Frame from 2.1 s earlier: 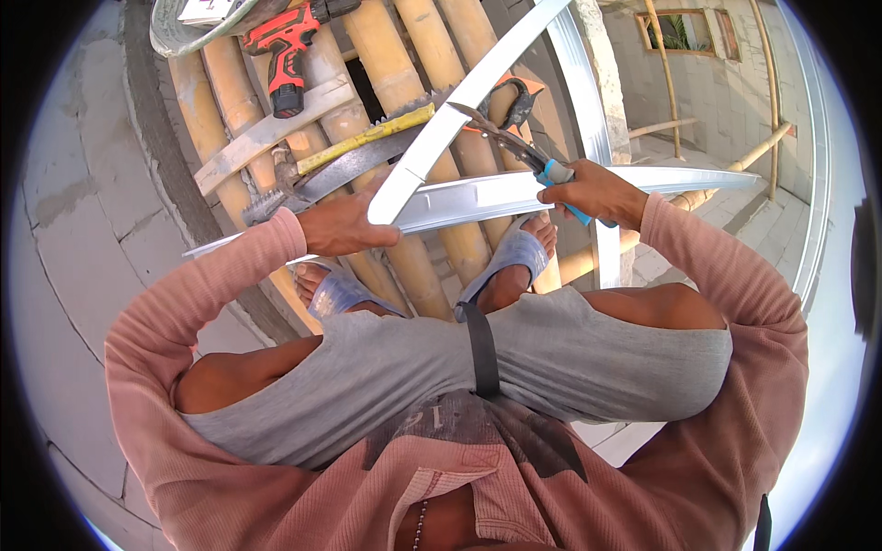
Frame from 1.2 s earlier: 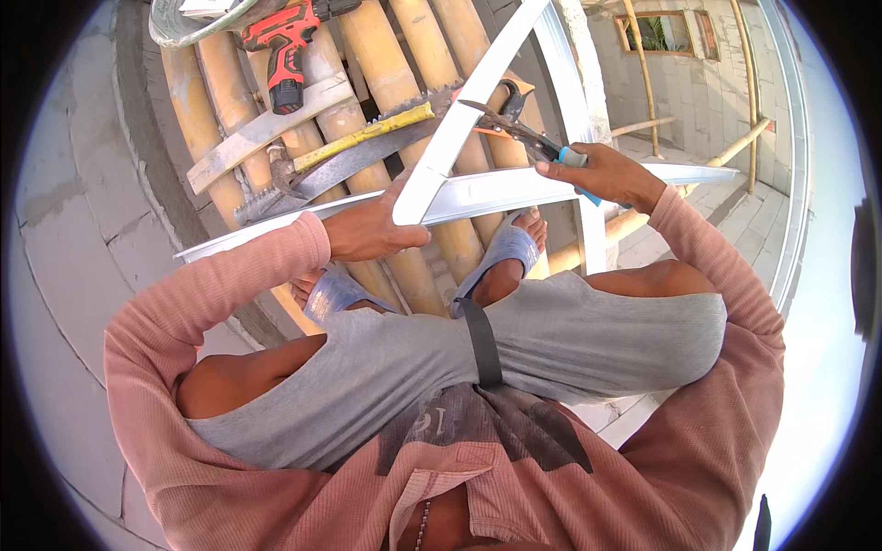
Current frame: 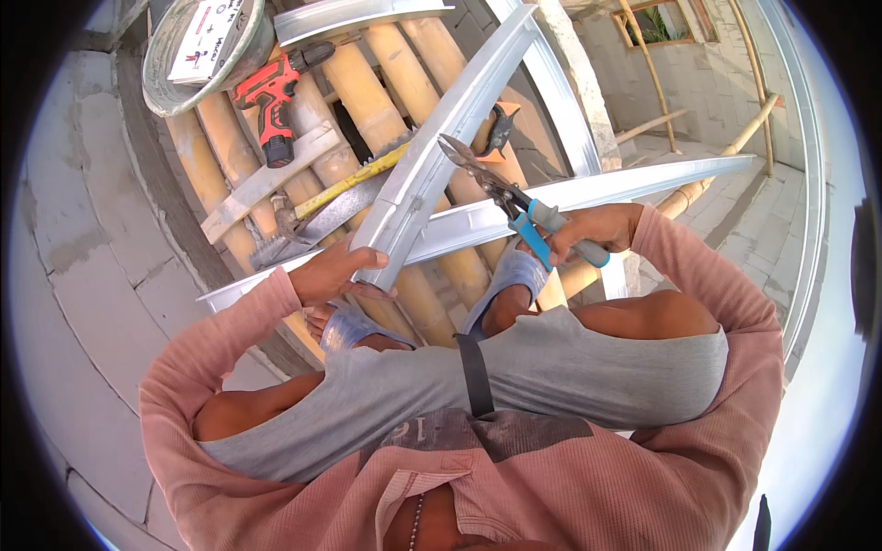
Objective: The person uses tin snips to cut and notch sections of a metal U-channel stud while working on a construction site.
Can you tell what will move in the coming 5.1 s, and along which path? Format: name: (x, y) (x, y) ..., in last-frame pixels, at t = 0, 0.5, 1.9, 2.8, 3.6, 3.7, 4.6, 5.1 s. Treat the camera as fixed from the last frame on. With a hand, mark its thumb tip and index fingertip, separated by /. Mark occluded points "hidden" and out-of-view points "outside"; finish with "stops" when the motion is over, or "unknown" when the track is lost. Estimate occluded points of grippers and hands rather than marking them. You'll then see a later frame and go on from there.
tin snips with blue-grey handles: (513, 197) (511, 147) (509, 127) (513, 130) (514, 131) (521, 130) (519, 121) (529, 114)
medium-length metal channel: (438, 145) (404, 128) (401, 133) (420, 129) (422, 131) (428, 130) (439, 133) (440, 129)
left hand: (383, 257)/(392, 236) (322, 235)/(345, 241) (328, 241)/(330, 219) (350, 258)/(350, 201) (347, 273)/(353, 205) (351, 271)/(357, 203) (367, 267)/(369, 203) (372, 266)/(374, 206)
right hand: (547, 249)/(540, 249) (542, 201)/(526, 192) (525, 179)/(523, 164) (546, 183)/(553, 180) (517, 157)/(525, 169) (525, 164)/(541, 171) (545, 165)/(561, 166) (541, 147)/(560, 153)

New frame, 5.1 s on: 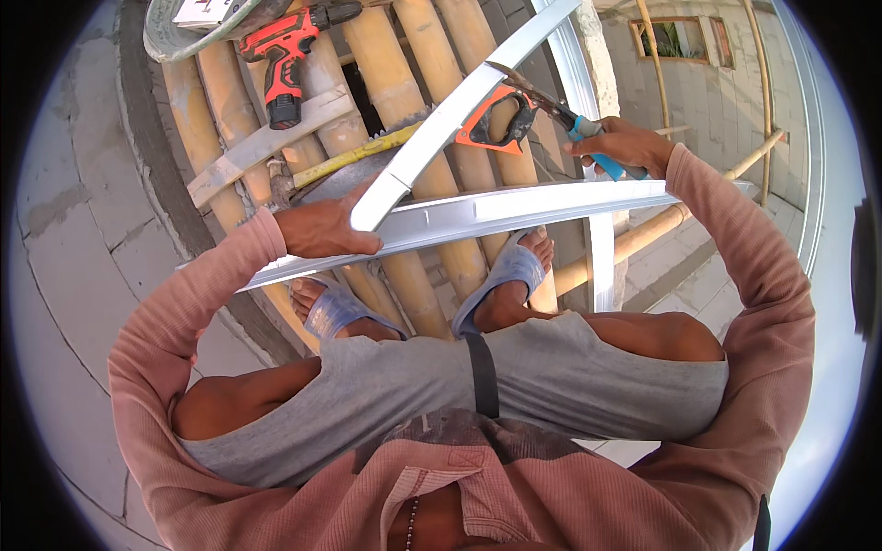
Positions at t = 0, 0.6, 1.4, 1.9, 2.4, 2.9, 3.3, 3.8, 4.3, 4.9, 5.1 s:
tin snips with blue-grey handles: (558, 113) (541, 111) (575, 145) (577, 140) (576, 121) (573, 152) (578, 154) (540, 155) (549, 156) (538, 158) (522, 170)
medium-length metal channel: (455, 110) (466, 93) (391, 98) (340, 127) (404, 86) stops
short metal channel: outside outside outside outside outside outside outside (444, 20) outside (496, 54) (492, 72)
left hand: (377, 248)/(383, 182) (374, 240)/(377, 164) (246, 185)/(270, 197) (194, 232)/(199, 228) (357, 24)/outside (350, 4)/outside (347, 11)/outside (424, 62)/(381, 52) (480, 69)/(462, 43) (460, 106)/(450, 62) (460, 119)/(439, 76)
right hand: (567, 148)/(582, 157) (559, 158)/(564, 160) (605, 211)/(566, 183) (610, 193)/(567, 165) (594, 177)/(552, 149) (583, 205)/(542, 174) (577, 206)/(545, 175) (546, 217)/(531, 191) (553, 223)/(532, 195) (547, 241)/(523, 188) (541, 245)/(523, 186)

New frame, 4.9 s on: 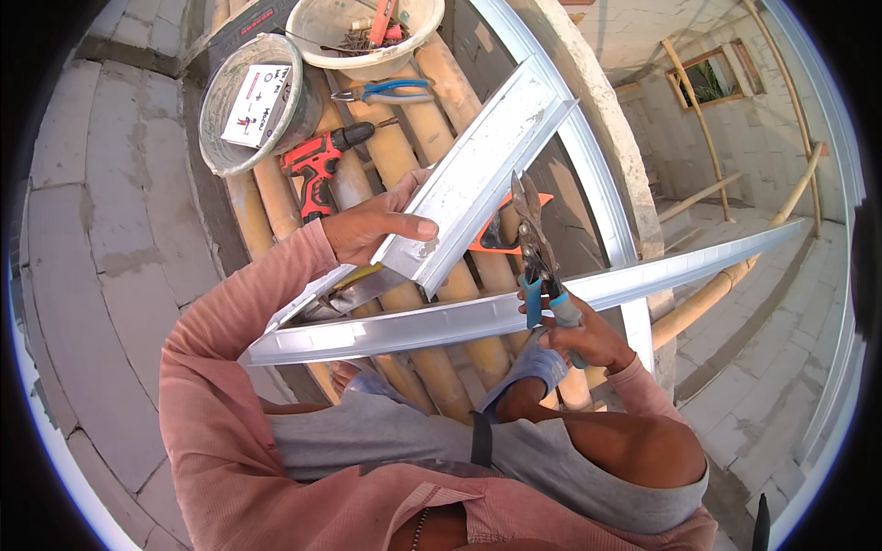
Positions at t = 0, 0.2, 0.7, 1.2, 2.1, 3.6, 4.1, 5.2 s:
tin snips with blue-grey handles: (539, 259) (526, 272) (520, 275) (514, 274) (519, 287) (533, 287) (546, 261) (569, 281)
short metal channel: (475, 168) (478, 185) (470, 209) (466, 217) (474, 226) (493, 228) (511, 201) (447, 139)
left hand: (433, 230)/(444, 178) (437, 241)/(439, 191) (434, 257)/(432, 206) (433, 267)/(429, 211) (433, 284)/(434, 224) (443, 299)/(449, 242) (451, 272)/(462, 214) (434, 203)/(419, 160)
right hand: (546, 341)/(529, 288) (541, 345)/(531, 286) (534, 340)/(529, 281) (524, 335)/(530, 289) (531, 345)/(539, 324) (531, 340)/(539, 316) (548, 307)/(563, 288) (574, 340)/(552, 323)

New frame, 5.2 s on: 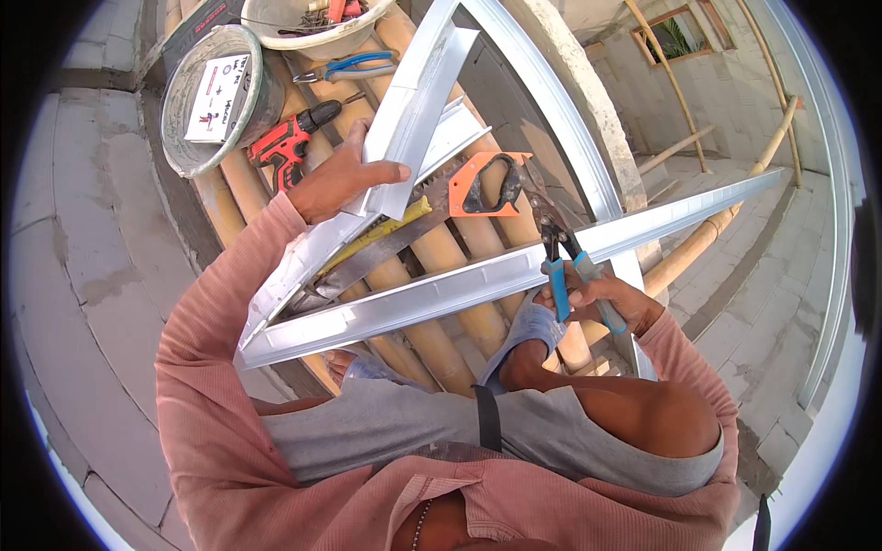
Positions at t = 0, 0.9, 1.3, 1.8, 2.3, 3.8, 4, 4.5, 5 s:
tin snips with blue-grey handles: (558, 237) (592, 165) (526, 255) (614, 165) (529, 234) (524, 230) (525, 231) (523, 237) (520, 243)
short metal channel: (416, 107) (491, 120) (461, 262) (424, 144) (453, 168) (450, 183) (449, 184) (450, 184) (460, 192)
left hand: (411, 172)/(389, 132) (368, 125)/(435, 154) (427, 249)/(423, 258) (389, 186)/(412, 201) (408, 209)/(424, 224) (432, 195)/(427, 224) (431, 198)/(425, 225) (424, 220)/(414, 234) (433, 256)/(419, 252)
right hand: (572, 296)/(546, 281) (568, 225)/(573, 176) (585, 244)/(555, 197) (602, 242)/(607, 162) (544, 298)/(528, 265) (532, 287)/(540, 246) (532, 286)/(539, 245) (532, 294)/(531, 265) (534, 301)/(531, 284)

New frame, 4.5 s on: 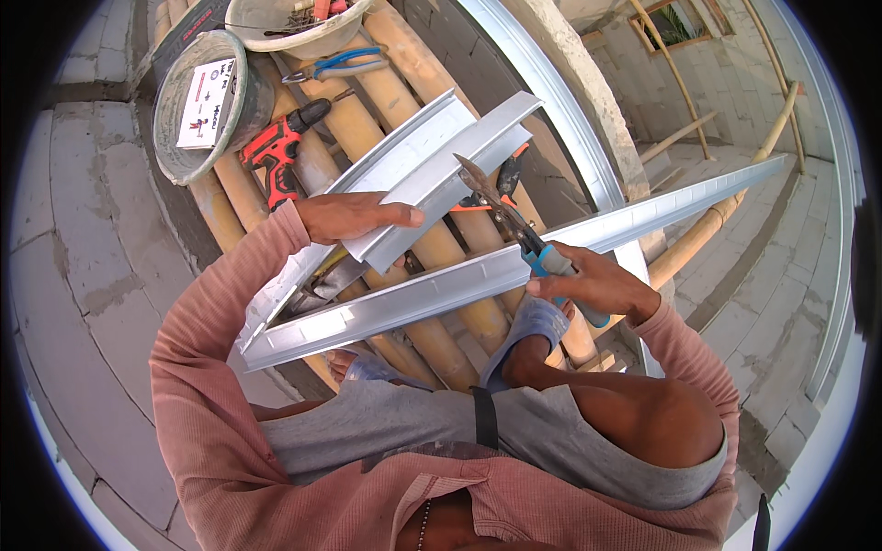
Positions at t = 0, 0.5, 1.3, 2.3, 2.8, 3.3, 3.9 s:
tin snips with blue-grey handles: (521, 231) (519, 238) (524, 238) (525, 233) (535, 214) (536, 217) (534, 246)
short metal channel: (445, 179) (455, 187) (460, 182) (468, 182) (480, 160) (480, 167) (479, 186)
left hand: (418, 217)/(410, 231) (428, 254)/(416, 249) (435, 252)/(429, 223) (430, 265)/(434, 203) (437, 248)/(443, 174) (438, 247)/(441, 168) (434, 270)/(442, 189)
right hand: (531, 291)/(531, 260) (533, 298)/(531, 280) (543, 292)/(551, 282) (534, 288)/(546, 256) (544, 267)/(556, 246) (548, 265)/(562, 257) (537, 285)/(544, 265)

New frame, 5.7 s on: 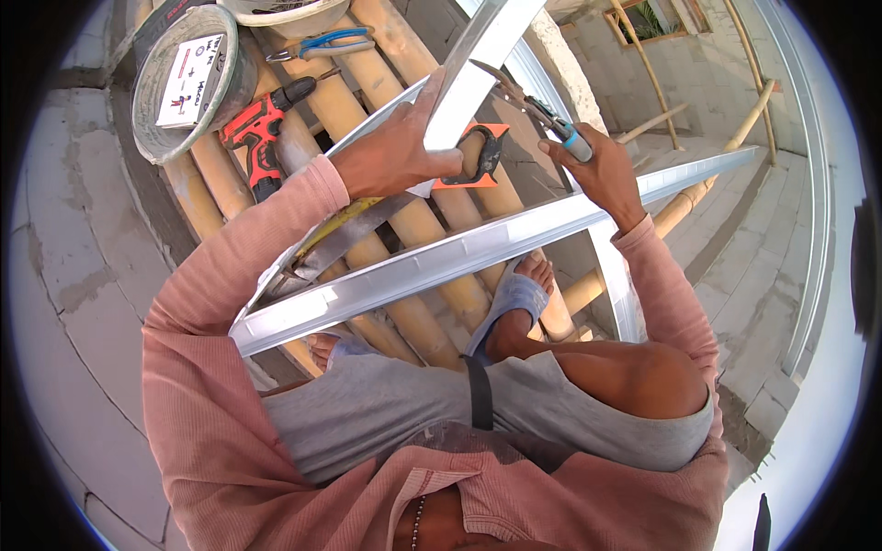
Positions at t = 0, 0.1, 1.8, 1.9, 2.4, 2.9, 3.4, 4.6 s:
tin snips with blue-grey handles: (539, 112) (541, 101) (514, 158) (513, 160) (513, 136) outside outside outside
short metal channel: (475, 69) (477, 59) (398, 32) (391, 26) (354, 36) (211, 199) (248, 259) (261, 198)
left hand: (445, 168)/(434, 86) (450, 152)/(437, 73) (390, 135)/(371, 55) (386, 126)/(363, 47) (354, 147)/(324, 65) (230, 298)/(224, 251) (252, 348)/(288, 311) (297, 308)/(225, 265)
right hand: (541, 159)/(568, 160) (545, 140)/(572, 144) (551, 204)/(536, 207) (550, 210)/(538, 216) (545, 197)/(523, 130) outside outside (349, 52)/(349, 23)

